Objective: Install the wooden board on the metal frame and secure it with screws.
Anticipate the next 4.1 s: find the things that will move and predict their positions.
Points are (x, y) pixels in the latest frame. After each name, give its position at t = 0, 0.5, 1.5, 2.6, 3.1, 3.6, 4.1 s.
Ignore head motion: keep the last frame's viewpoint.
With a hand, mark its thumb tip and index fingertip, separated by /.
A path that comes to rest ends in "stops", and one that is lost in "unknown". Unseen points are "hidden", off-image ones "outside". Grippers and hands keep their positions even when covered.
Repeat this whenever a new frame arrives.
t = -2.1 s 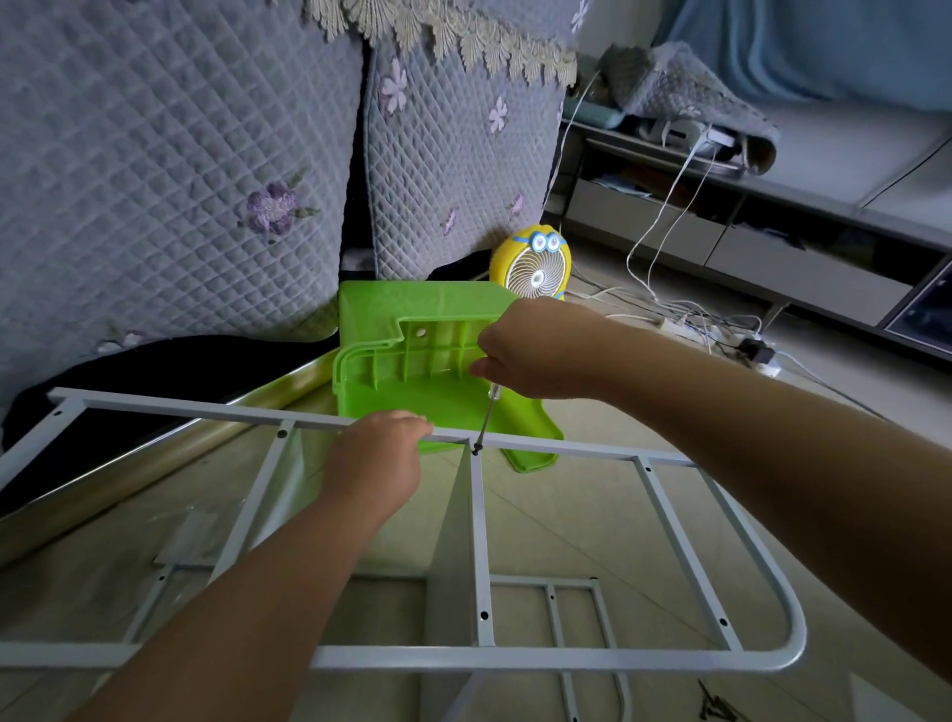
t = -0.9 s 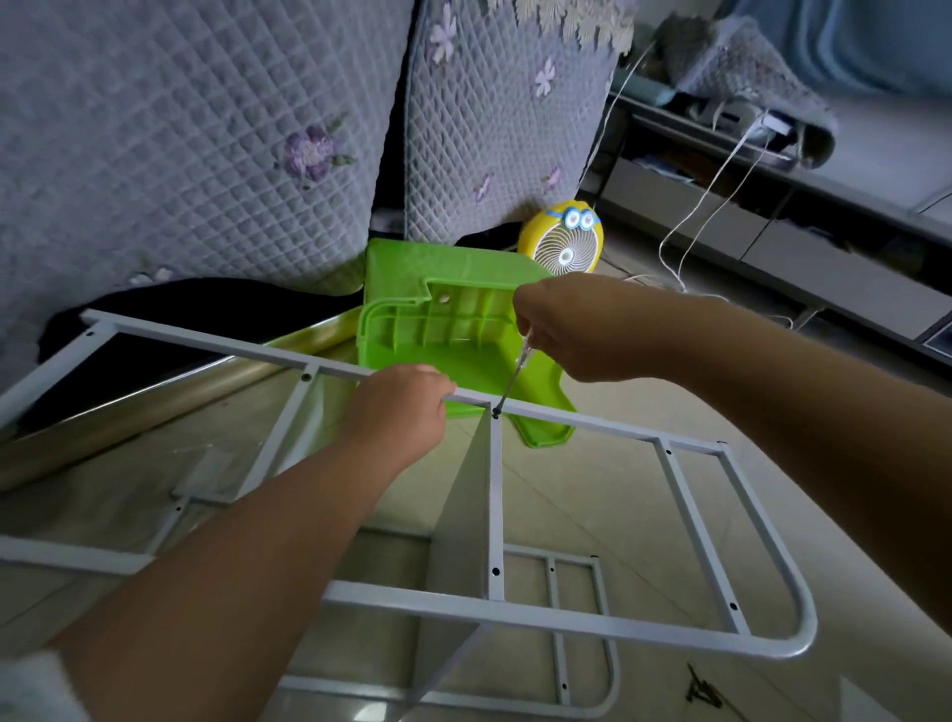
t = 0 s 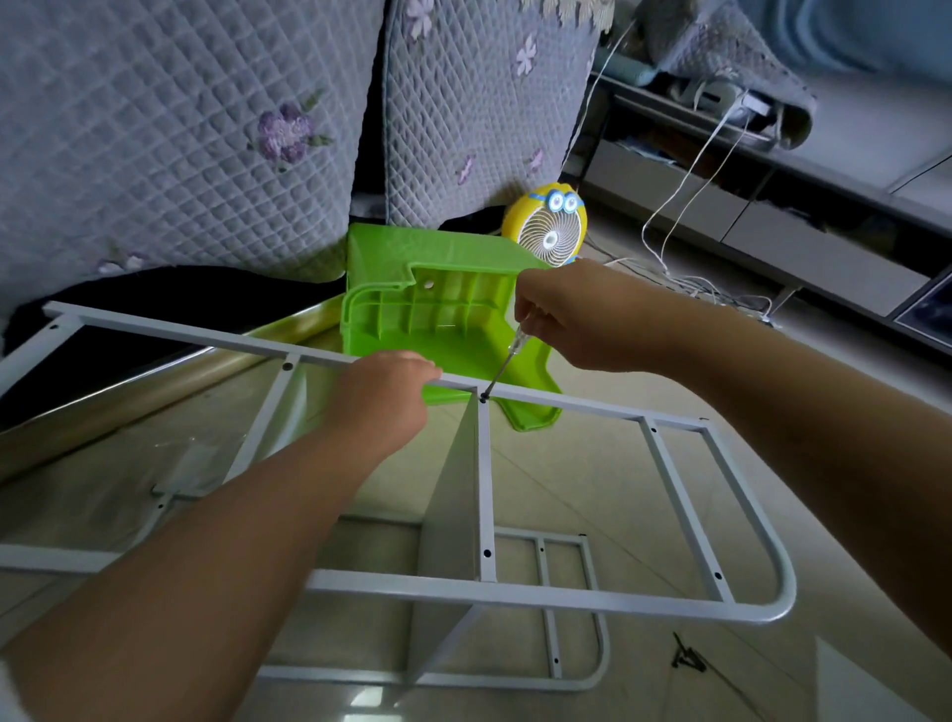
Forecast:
clear-handled screwdriver: (516, 345) (526, 348) (510, 346) (501, 354) (502, 353) (544, 367) (772, 538)
left hand: (405, 378)/(440, 350) (413, 379)/(443, 354) (434, 367)/(433, 373) (428, 365)/(434, 373) (429, 366)/(436, 368) (412, 384)/(434, 362) (730, 479)/(687, 465)
right hand: (518, 312)/(512, 302) (514, 302)/(535, 299) (519, 313)/(504, 299) (491, 327)/(491, 304) (491, 317)/(507, 299) (559, 337)/(573, 331) (789, 540)/(776, 552)

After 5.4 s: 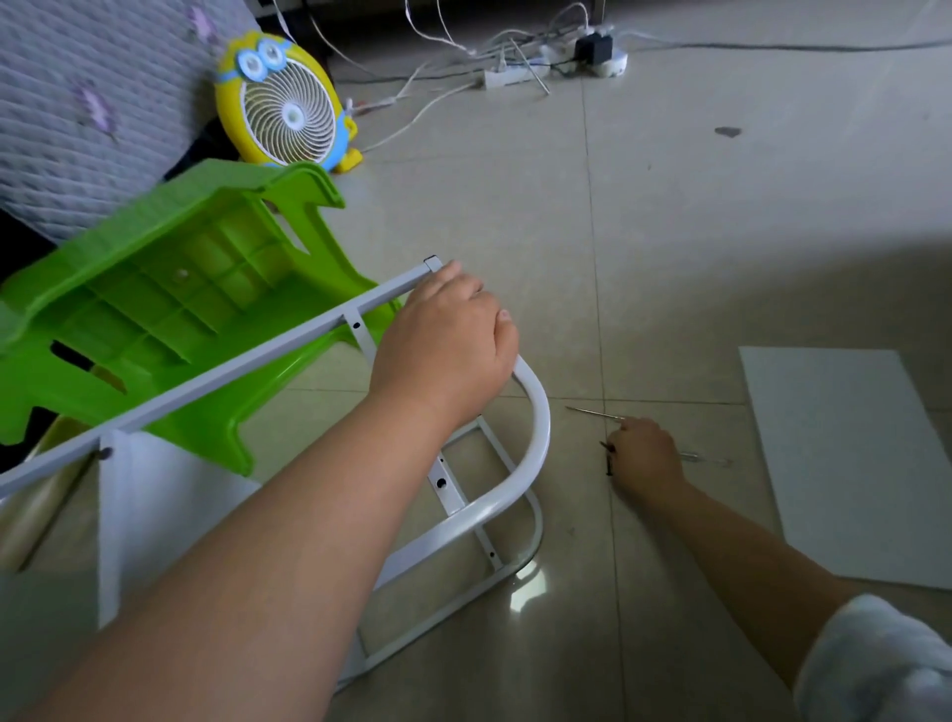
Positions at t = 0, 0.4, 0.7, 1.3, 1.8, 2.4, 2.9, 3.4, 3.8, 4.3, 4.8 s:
white metal shelf frame with boards: (110, 573) (113, 582) (109, 578) (57, 596) (60, 594) (52, 604) (24, 612) (17, 632) (21, 637) (4, 649) (4, 650)
black screw: hidden hidden (594, 314) (126, 520) (128, 594) (133, 658) (145, 651) (150, 646) (154, 641) (160, 636) (184, 616)
left hand: (497, 310)/(487, 305) (499, 295)/(494, 293) (458, 272)/(452, 300) (6, 661)/(99, 596) outside outside outside outside outside outside outside
right hand: (619, 442)/(618, 435) (626, 434)/(626, 429) (605, 316)/(599, 316) (139, 513)/(151, 508) (129, 588)/(141, 585) (146, 637)/(148, 653) (105, 637)/(122, 633) (180, 647)/(143, 669) (83, 645)/(162, 614) (154, 625)/(153, 641) (229, 604)/(197, 627)

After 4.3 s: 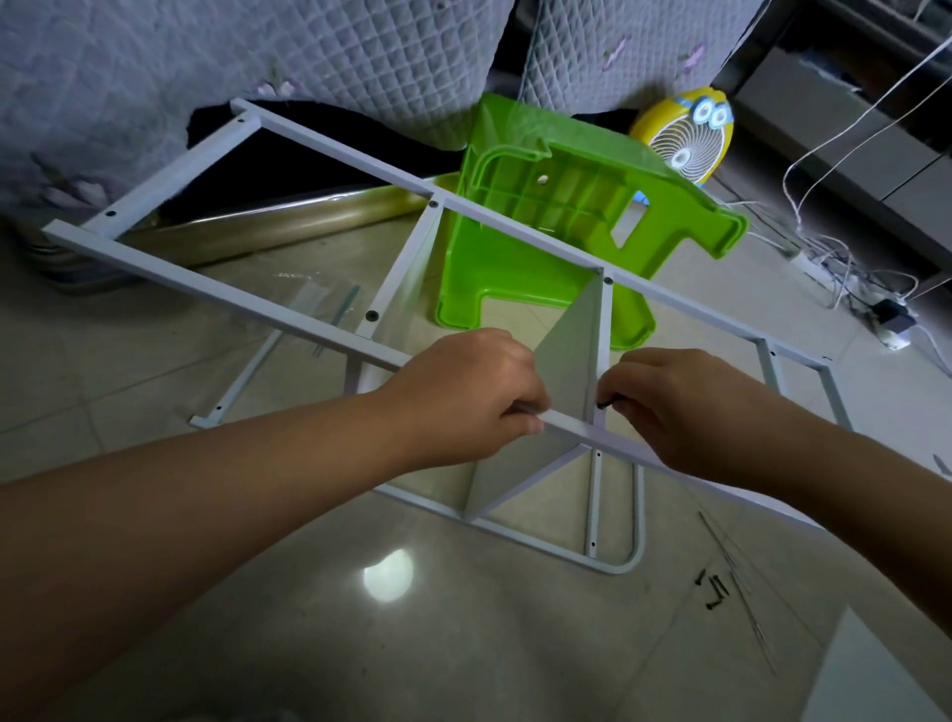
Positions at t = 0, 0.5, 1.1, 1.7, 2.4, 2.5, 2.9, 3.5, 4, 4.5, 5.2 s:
white metal shelf frame with boards: (604, 342) (603, 343) (603, 344) (603, 344) (604, 342) (604, 342) (605, 342) (606, 341) (612, 344) (623, 336) (640, 341)
left hand: (535, 426)/(537, 412) (536, 424)/(538, 408) (539, 421)/(540, 406) (537, 420)/(538, 405) (538, 427)/(536, 415) (538, 426)/(536, 415) (550, 423)/(537, 416) (537, 430)/(537, 414) (545, 424)/(524, 421) (844, 395)/(810, 363) (870, 429)/(800, 416)
right hand: (615, 397)/(586, 400) (632, 424)/(614, 418) (613, 389)/(590, 391) (565, 372)/(581, 366) (620, 421)/(595, 391) (617, 406)/(604, 403) (609, 401)/(614, 408) (618, 423)/(619, 410) (580, 386)/(587, 383) (900, 452)/(883, 456) (738, 568)/(735, 560)

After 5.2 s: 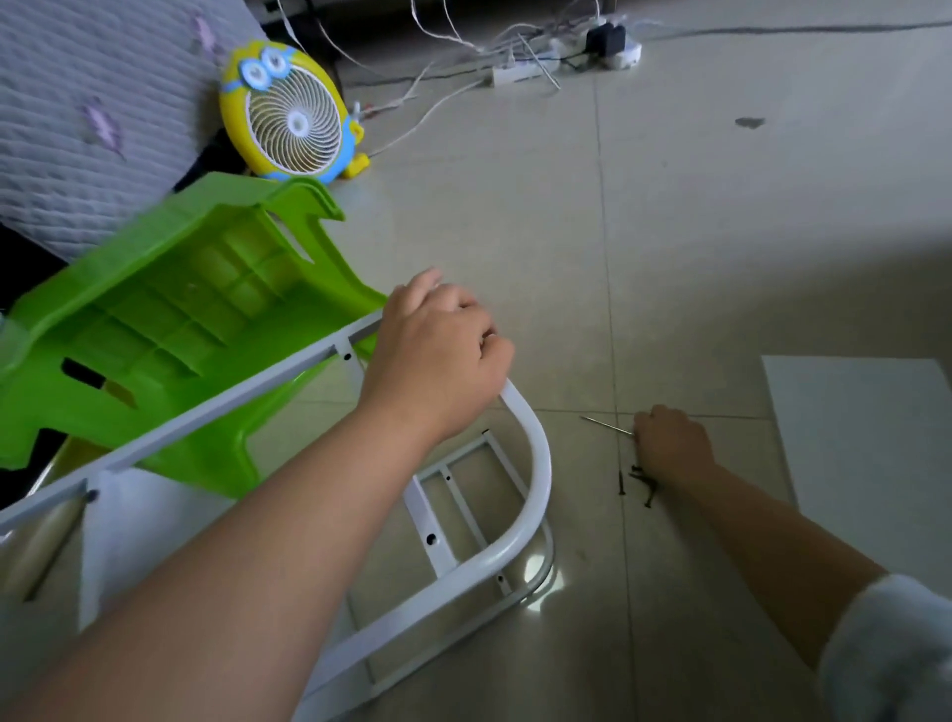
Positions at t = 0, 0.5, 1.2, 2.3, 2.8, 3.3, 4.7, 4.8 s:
clear-handled screwdriver: (628, 432) (615, 325) (89, 629) outside outside outside outside outside
white metal shelf frame with boards: (92, 595) (107, 618) outside outside outside (47, 645) outside outside
left hand: (494, 325)/(484, 329) (501, 312)/(495, 311) outside/(75, 669) outside outside (95, 702)/(140, 658) outside outside
right hand: (645, 434)/(642, 423) (625, 326)/(632, 330) (128, 569)/(83, 624) outside outside outside outside outside

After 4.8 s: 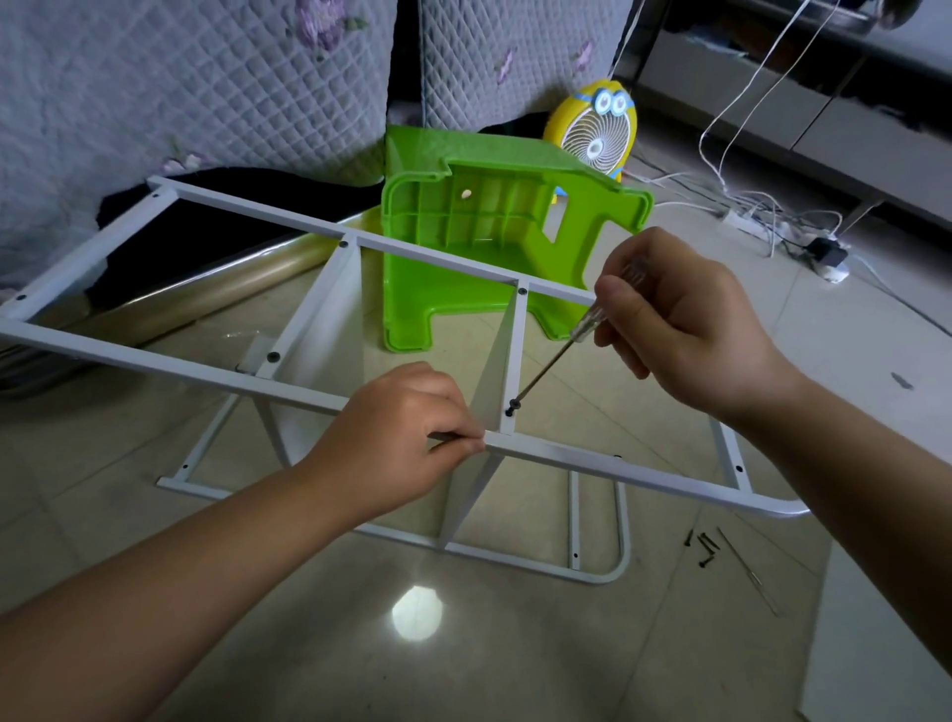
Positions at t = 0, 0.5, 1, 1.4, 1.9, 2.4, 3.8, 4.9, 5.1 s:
clear-handled screwdriver: (580, 330) (590, 332) (596, 336) (567, 341) (575, 337) (580, 344) (564, 327) (553, 355) (569, 342)
left hand: (485, 435)/(477, 439) (486, 436)/(478, 441) (486, 433)/(478, 441) (488, 437)/(479, 444) (485, 439)/(476, 446) (469, 441)/(469, 442) (447, 458)/(449, 458) (458, 445)/(448, 457) (453, 455)/(445, 458)
right hand: (595, 279)/(604, 289) (603, 289)/(613, 305) (609, 298)/(602, 311) (548, 310)/(570, 306) (574, 309)/(572, 288) (576, 304)/(609, 306) (562, 293)/(602, 305) (561, 292)/(550, 302) (578, 319)/(562, 295)

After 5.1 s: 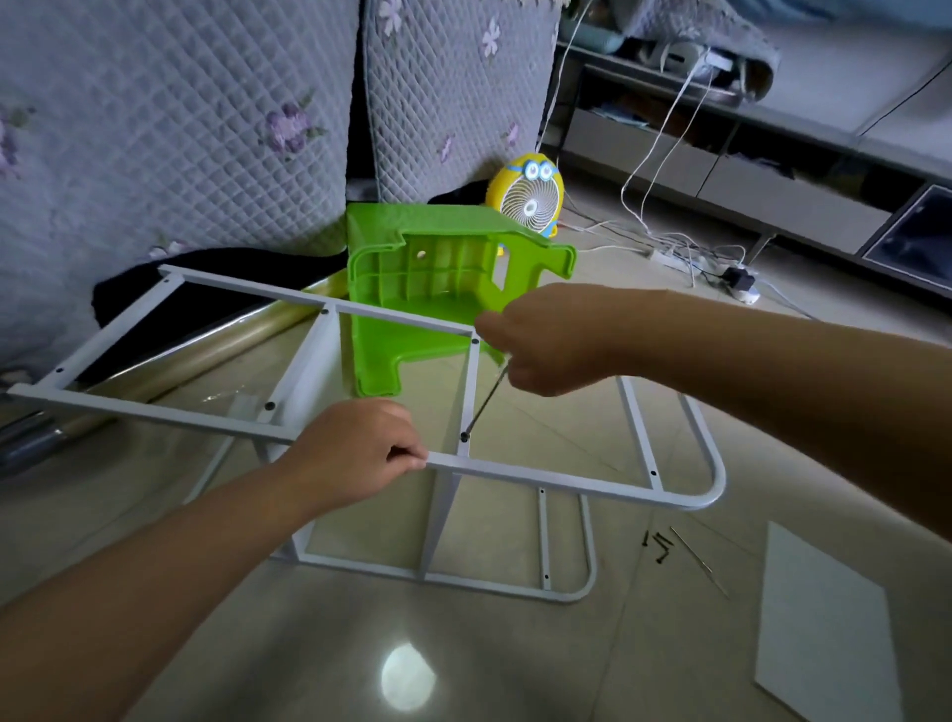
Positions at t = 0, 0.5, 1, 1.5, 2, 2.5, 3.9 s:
clear-handled screwdriver: (503, 372) (493, 394) (496, 374) (493, 382) (499, 394) (500, 384) (477, 416)
left hand: (423, 471)/(416, 475) (430, 462)/(419, 469) (423, 471)/(419, 474) (434, 450)/(435, 448) (431, 450)/(430, 451) (400, 455)/(404, 430) (408, 461)/(405, 438)
right hand: (507, 355)/(495, 338) (511, 365)/(516, 355) (493, 362)/(527, 372) (498, 344)/(507, 357) (503, 372)/(533, 383) (518, 364)/(514, 359) (499, 372)/(503, 375)

